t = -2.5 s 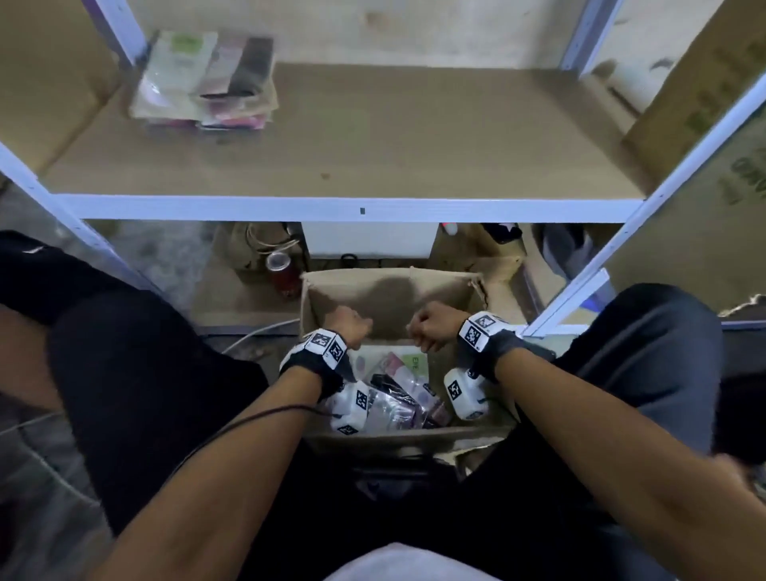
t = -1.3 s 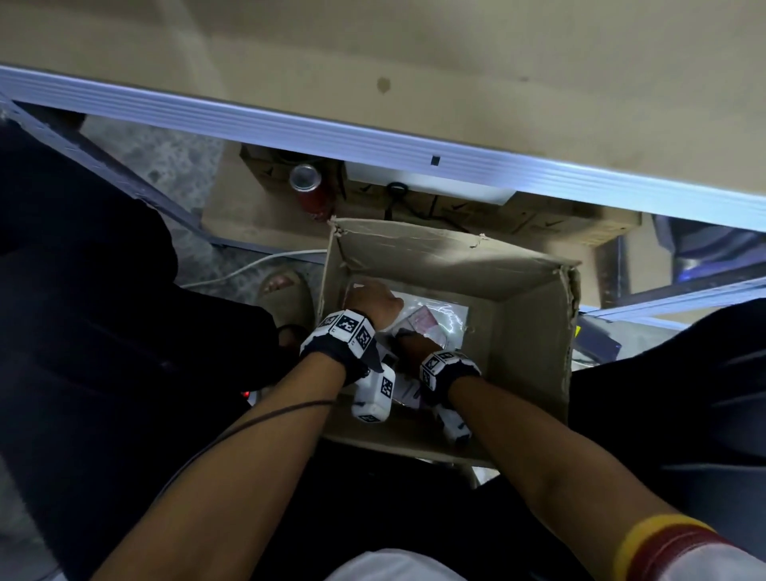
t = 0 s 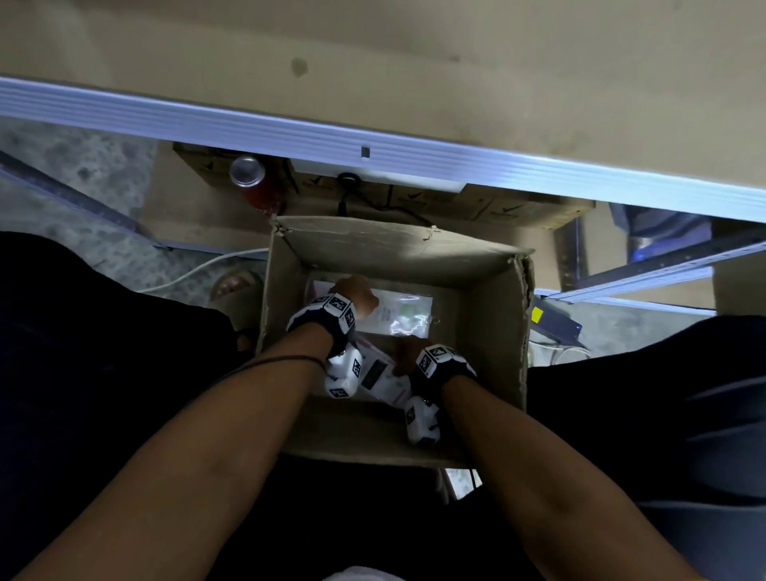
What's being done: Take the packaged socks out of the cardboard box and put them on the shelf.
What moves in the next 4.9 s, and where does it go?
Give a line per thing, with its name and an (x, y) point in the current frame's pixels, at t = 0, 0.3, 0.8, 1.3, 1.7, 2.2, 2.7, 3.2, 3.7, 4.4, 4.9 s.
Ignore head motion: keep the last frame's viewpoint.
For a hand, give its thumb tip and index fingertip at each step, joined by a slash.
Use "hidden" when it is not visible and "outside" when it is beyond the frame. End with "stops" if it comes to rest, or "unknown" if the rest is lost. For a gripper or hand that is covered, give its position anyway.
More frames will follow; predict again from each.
white sock packs with green label: (381, 310) (381, 310) (381, 310) (389, 322) (373, 306) (366, 312) (368, 316) (384, 302) (398, 268) outside outside
beige sock pack with purple label: (376, 373) (375, 370) (377, 369) (378, 371) (372, 367) (374, 366) (373, 358) (381, 346) (398, 343) (648, 220) outside
left hand: (375, 299)/(365, 303) (374, 311)/(371, 287) (371, 305)/(377, 278) (377, 320)/(378, 288) (360, 296)/(367, 277) (355, 294)/(363, 283) (353, 306)/(359, 279) (371, 303)/(373, 289) (395, 272)/(396, 242) outside outside
right hand: (395, 374)/(394, 346) (400, 373)/(397, 341) (401, 364)/(402, 357) (396, 368)/(399, 361) (400, 365)/(400, 359) (401, 368)/(399, 360) (404, 358)/(400, 354) (413, 327)/(411, 316) (445, 303)/(436, 284) outside outside

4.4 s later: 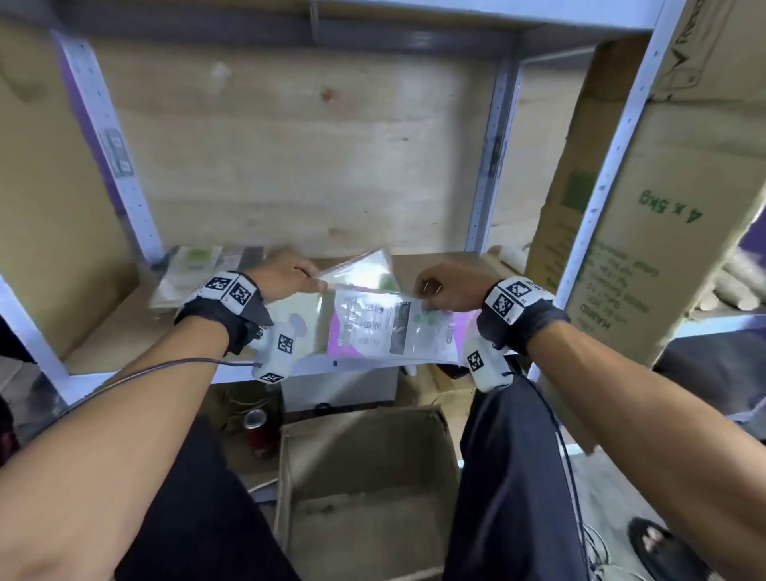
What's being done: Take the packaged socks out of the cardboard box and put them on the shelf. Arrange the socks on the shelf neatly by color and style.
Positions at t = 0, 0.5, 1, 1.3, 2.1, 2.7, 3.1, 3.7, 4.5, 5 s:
white sock packs with green label: (321, 302) (272, 281) (205, 259) (186, 265) (193, 275) (202, 265) (189, 269) stops
beige sock pack with purple label: (395, 326) (360, 285) (277, 257) (244, 256) (232, 261) (251, 260) (306, 252) (385, 266) (395, 279) (374, 282)
left hand: (327, 286)/(320, 285) (256, 268)/(258, 270) (188, 247)/(186, 248) (168, 246)/(161, 253) (193, 286)/(188, 273) (204, 265)/(185, 234) (282, 285)/(275, 243) (377, 260)/(371, 266) (361, 239)/(360, 244) (329, 233)/(336, 242)
right hand: (423, 306)/(419, 299) (377, 283)/(379, 283) (293, 256)/(294, 258) (263, 252)/(264, 257) (234, 269)/(258, 263) (262, 273)/(273, 273) (322, 248)/(328, 242) (409, 234)/(404, 250) (411, 278)/(405, 274) (393, 283)/(385, 277)

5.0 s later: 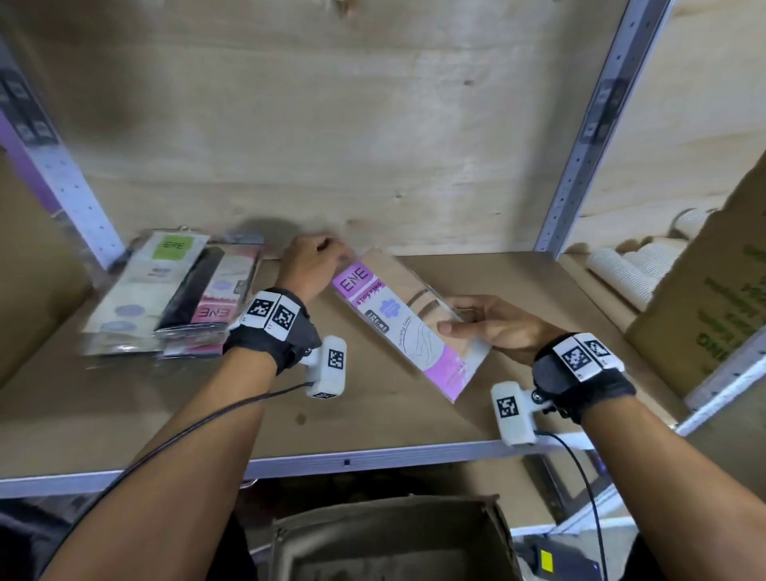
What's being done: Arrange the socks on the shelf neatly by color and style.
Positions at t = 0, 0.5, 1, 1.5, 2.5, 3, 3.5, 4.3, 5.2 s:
beige sock pack with purple label: (409, 323) (398, 333) (425, 332) (455, 302) (446, 312) (507, 302) (535, 296) stops
black sock pack with pink label: (212, 286) (212, 286) (212, 286) (212, 286) (212, 286) (212, 286) (212, 286) (212, 286) (228, 290)
left hand: (343, 241)/(353, 254) (337, 247)/(328, 285) (367, 251)/(367, 281) (414, 292)/(404, 310) (438, 322)/(436, 309) (502, 306)/(500, 297) (525, 303)/(529, 294) (318, 275)/(326, 281) (187, 257)/(192, 266)
right hand: (440, 331)/(427, 315) (438, 339)/(422, 328) (466, 340)/(455, 331) (481, 309)/(480, 310) (474, 323)/(473, 322) (529, 311)/(533, 313) (553, 304)/(555, 308) (427, 315)/(421, 317) (228, 310)/(241, 311)

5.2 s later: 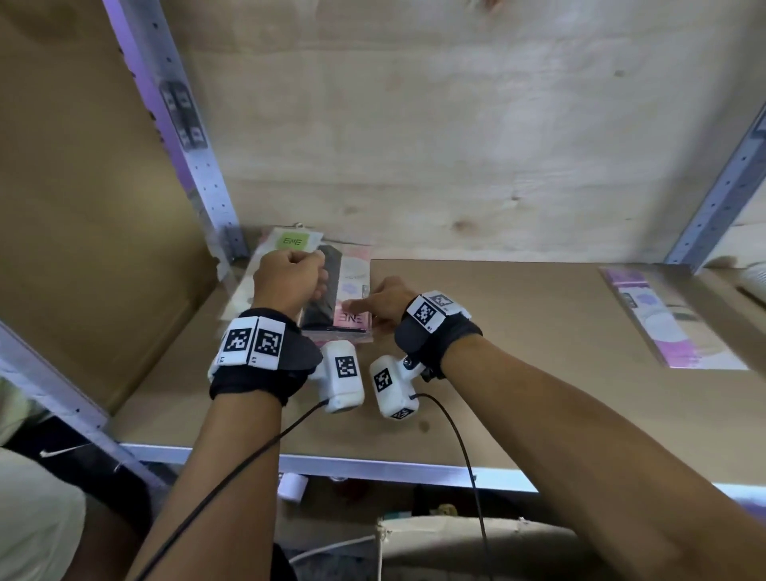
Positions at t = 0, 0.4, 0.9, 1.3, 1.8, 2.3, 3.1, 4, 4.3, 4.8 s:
black sock pack with pink label: (337, 287) (420, 311) (515, 335) (560, 295) (620, 299) (588, 364) (583, 343) (592, 325) (586, 333) (594, 334)
left hand: (319, 255)/(323, 263) (383, 257)/(380, 262) (481, 275)/(469, 292) (500, 272)/(496, 284) (581, 324)/(564, 310) (590, 287)/(551, 273) (524, 251)/(516, 280) (592, 347)/(575, 335) (578, 360)/(569, 345) (593, 358)/(580, 333)
right hand: (347, 308)/(360, 310) (455, 316)/(459, 311) (582, 328)/(571, 320) (662, 290)/(650, 291) (662, 288)/(659, 272) (619, 325)/(606, 317) (612, 349)/(612, 336) (620, 339)/(616, 328) (610, 344)/(618, 342) (616, 354)/(624, 348)

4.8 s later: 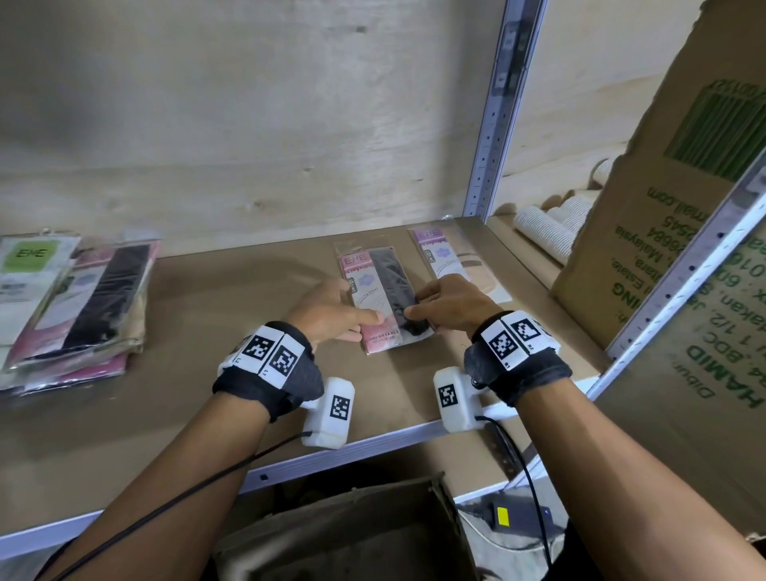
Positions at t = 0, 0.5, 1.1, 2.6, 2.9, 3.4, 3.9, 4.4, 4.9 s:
black sock pack with pink label: (384, 297) (385, 279) (377, 267) stops
black sock pack with pink label: (87, 301) (87, 301) (87, 301) (170, 310) (263, 317) (311, 339) (318, 318) (347, 287) (363, 264)
left hand: (383, 321)/(374, 298) (384, 300)/(360, 273) (324, 279)/(311, 266) (81, 286)/(83, 290) (190, 261)/(170, 270) (233, 259)/(233, 289) (238, 228)/(249, 252) (263, 240)/(285, 273) (349, 310)/(346, 293)
right hand: (405, 311)/(413, 304) (411, 292)/(417, 285) (410, 282)/(410, 277) (202, 308)/(217, 299) (296, 307)/(299, 299) (359, 328)/(347, 316) (377, 321)/(373, 316) (400, 290)/(393, 286) (389, 281)/(396, 274)

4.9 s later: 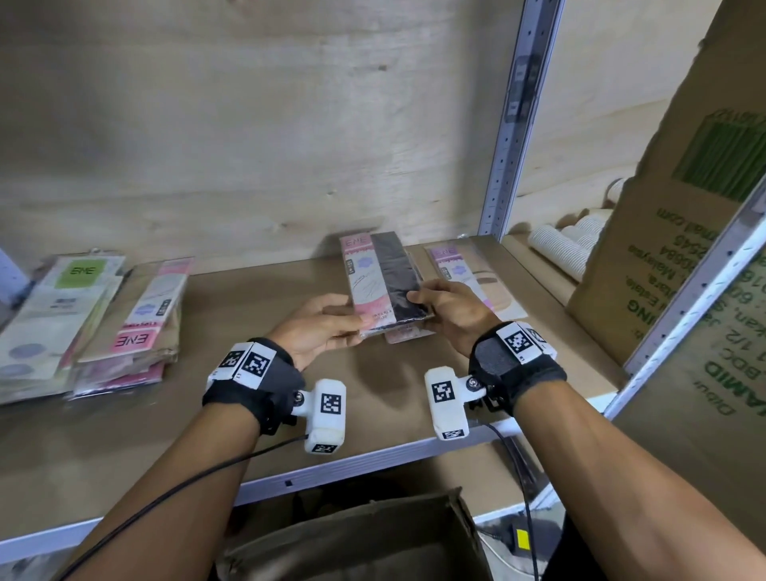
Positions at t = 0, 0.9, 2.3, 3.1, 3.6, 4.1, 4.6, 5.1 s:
black sock pack with pink label: (383, 280) (404, 289) (389, 280) stops
beige sock pack with pink label: (138, 310) (138, 310) (138, 310) (139, 312) (245, 325) (317, 340) (343, 309) (382, 290)
left hand: (370, 324)/(366, 308) (404, 330)/(388, 312) (188, 281)/(186, 281) (104, 293)/(93, 302) (186, 283)/(169, 275) (269, 293)/(271, 292) (290, 299)/(293, 301) (341, 312)/(336, 295)
right hand: (407, 297)/(414, 290) (428, 312)/(436, 309) (295, 311)/(295, 313) (158, 327)/(174, 322) (282, 324)/(283, 327) (361, 334)/(356, 329) (404, 286)/(395, 288) (410, 275)/(407, 269)

